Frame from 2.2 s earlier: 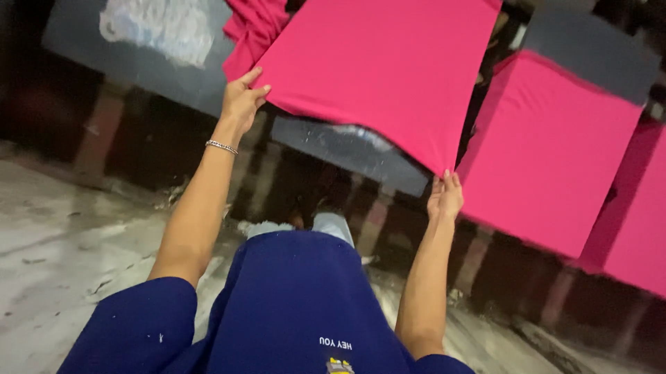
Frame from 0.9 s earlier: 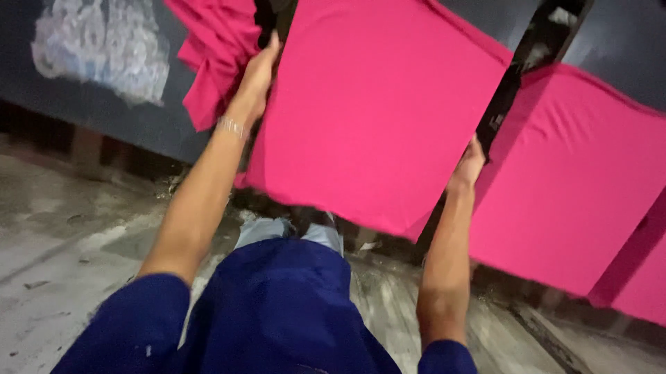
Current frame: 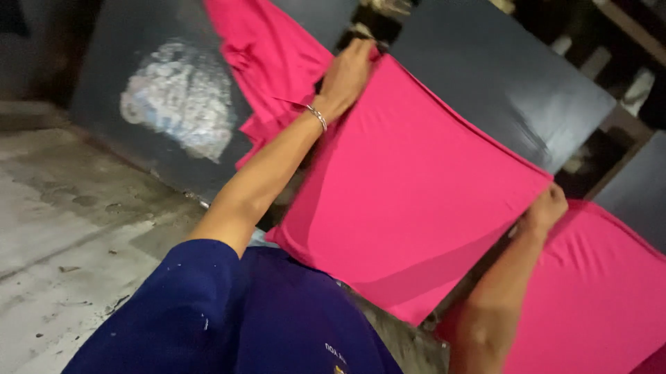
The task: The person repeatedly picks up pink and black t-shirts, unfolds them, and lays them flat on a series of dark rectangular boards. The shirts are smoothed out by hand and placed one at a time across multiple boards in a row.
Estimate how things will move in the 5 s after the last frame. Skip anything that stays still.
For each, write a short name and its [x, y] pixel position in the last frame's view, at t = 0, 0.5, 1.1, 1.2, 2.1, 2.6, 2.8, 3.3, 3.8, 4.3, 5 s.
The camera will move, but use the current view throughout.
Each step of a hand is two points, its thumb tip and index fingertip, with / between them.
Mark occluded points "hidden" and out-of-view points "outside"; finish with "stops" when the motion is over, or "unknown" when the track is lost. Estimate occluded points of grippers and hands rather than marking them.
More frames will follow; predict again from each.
pink t-shirt: [401, 187] [414, 209] stops
pink t-shirt: [273, 68] [292, 85] [218, 141] [223, 141] [80, 194] outside outside outside [242, 28] [219, 71] [229, 90]
left hand: [370, 56]/[367, 51] [254, 83]/[253, 67] [63, 143]/[101, 137] [55, 145]/[83, 141] outside outside outside outside [103, 43]/[102, 32] [77, 85]/[75, 67] [82, 112]/[81, 98]
right hand: [546, 181]/[543, 182] [341, 194]/[339, 191] [219, 145]/[217, 131] [217, 146]/[219, 136] [157, 357]/[170, 354] [362, 33]/[427, 50] [342, 33]/[378, 26] [332, 131]/[351, 128] [306, 190]/[320, 186] [288, 221]/[301, 216] [281, 229]/[292, 225]

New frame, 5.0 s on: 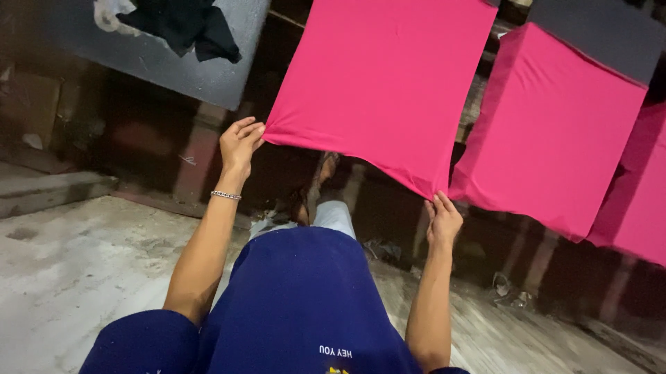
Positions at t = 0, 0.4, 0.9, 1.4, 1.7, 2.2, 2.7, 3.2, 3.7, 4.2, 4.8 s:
pink t-shirt: [380, 83] [385, 72] [383, 68] [387, 74] [388, 63] [390, 62] [391, 63] [390, 61] [399, 39] [396, 47] [377, 58]
black t-shirt: [182, 23] [182, 23] [182, 23] [182, 23] [182, 23] [182, 23] [182, 23] [182, 23] [182, 23] [182, 23] outside
left hand: [264, 128]/[253, 118] [295, 58]/[286, 51] outside outside [296, 4]/[290, 8] [276, 120]/[279, 130] [287, 114]/[285, 118] outside outside [396, 60]/[395, 25] [179, 30]/[174, 10]
right hand: [434, 196]/[441, 192] [454, 136]/[449, 136] [504, 29]/[502, 42] [505, 28]/[503, 43] [453, 64]/[476, 55] [286, 153]/[302, 121] [297, 146]/[314, 116] [365, 30]/[409, 25] [382, 31]/[425, 19] [419, 79]/[456, 75] [204, 60]/[224, 45]

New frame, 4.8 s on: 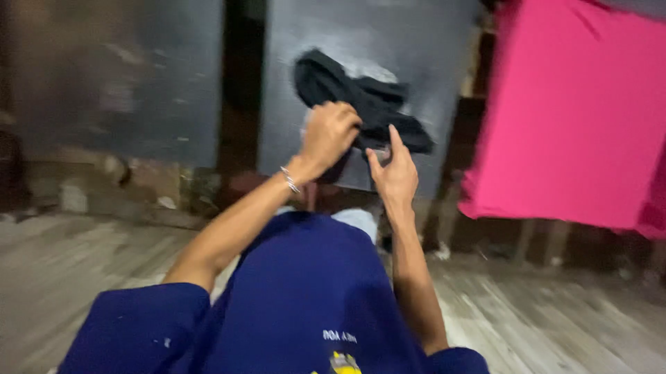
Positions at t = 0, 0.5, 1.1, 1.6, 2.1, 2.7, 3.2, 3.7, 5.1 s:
black t-shirt: [359, 102] [289, 176] [293, 147] [291, 156] [316, 150] [266, 188] [149, 234] [327, 145] outside
left hand: [357, 134]/[355, 119] [208, 122]/[212, 125] [351, 33]/[343, 29] [295, 139]/[297, 128] [286, 194]/[285, 183] [240, 240]/[247, 211] [122, 233]/[136, 225] [348, 119]/[347, 66] outside
right hand: [383, 155]/[400, 137] [393, 203]/[397, 197] [363, 195]/[360, 198] [352, 212]/[351, 210] [431, 217]/[424, 203] [371, 247]/[379, 233] [213, 252]/[239, 229] [335, 196]/[343, 191] outside

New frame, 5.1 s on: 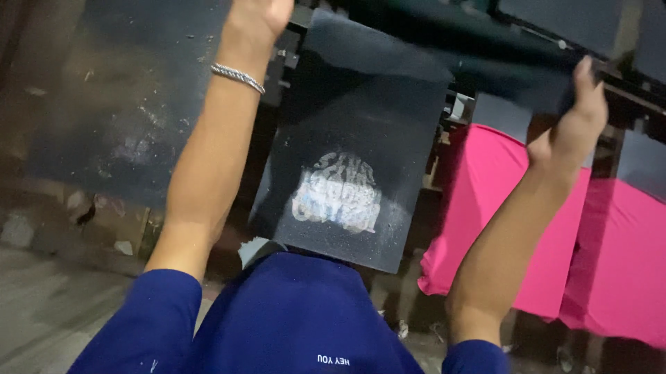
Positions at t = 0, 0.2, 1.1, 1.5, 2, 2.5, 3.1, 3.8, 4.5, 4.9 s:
black t-shirt: [458, 47] [374, 70] [342, 169] [336, 191] [355, 184] [348, 178] [345, 168] [347, 172] [347, 157] [358, 175]
left hand: outside [288, 31]/[282, 26] [234, 196]/[232, 169] [227, 220]/[227, 194] [256, 244]/[264, 231] [277, 114]/[271, 108] [273, 55]/[274, 56] [285, 62]/[282, 63] [300, 234]/[314, 210] [74, 272]/[105, 266]
right hand: [586, 62]/[585, 51] [490, 127]/[494, 121] [422, 255]/[426, 262] [416, 275]/[420, 281] [405, 246]/[405, 247] [441, 130]/[432, 133] [459, 130]/[460, 138] [451, 128]/[450, 140] [343, 183]/[374, 184] [309, 204]/[340, 216]

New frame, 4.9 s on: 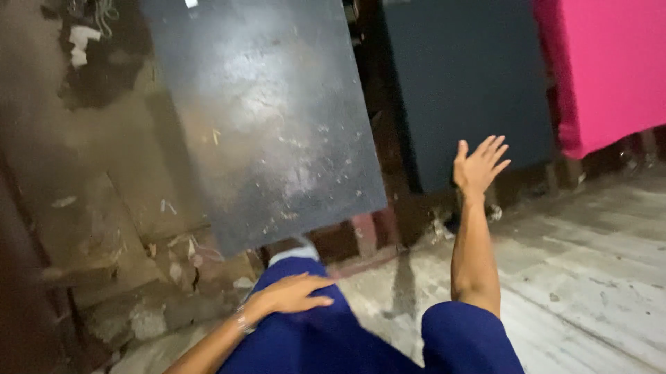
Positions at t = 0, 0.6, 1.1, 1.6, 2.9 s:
left hand: [329, 301]/[331, 286] [144, 214]/[143, 212] [107, 166]/[112, 171] outside/[4, 6] outside
right hand: [463, 141]/[492, 137] [479, 129]/[500, 149] [408, 143]/[418, 168] outside outside

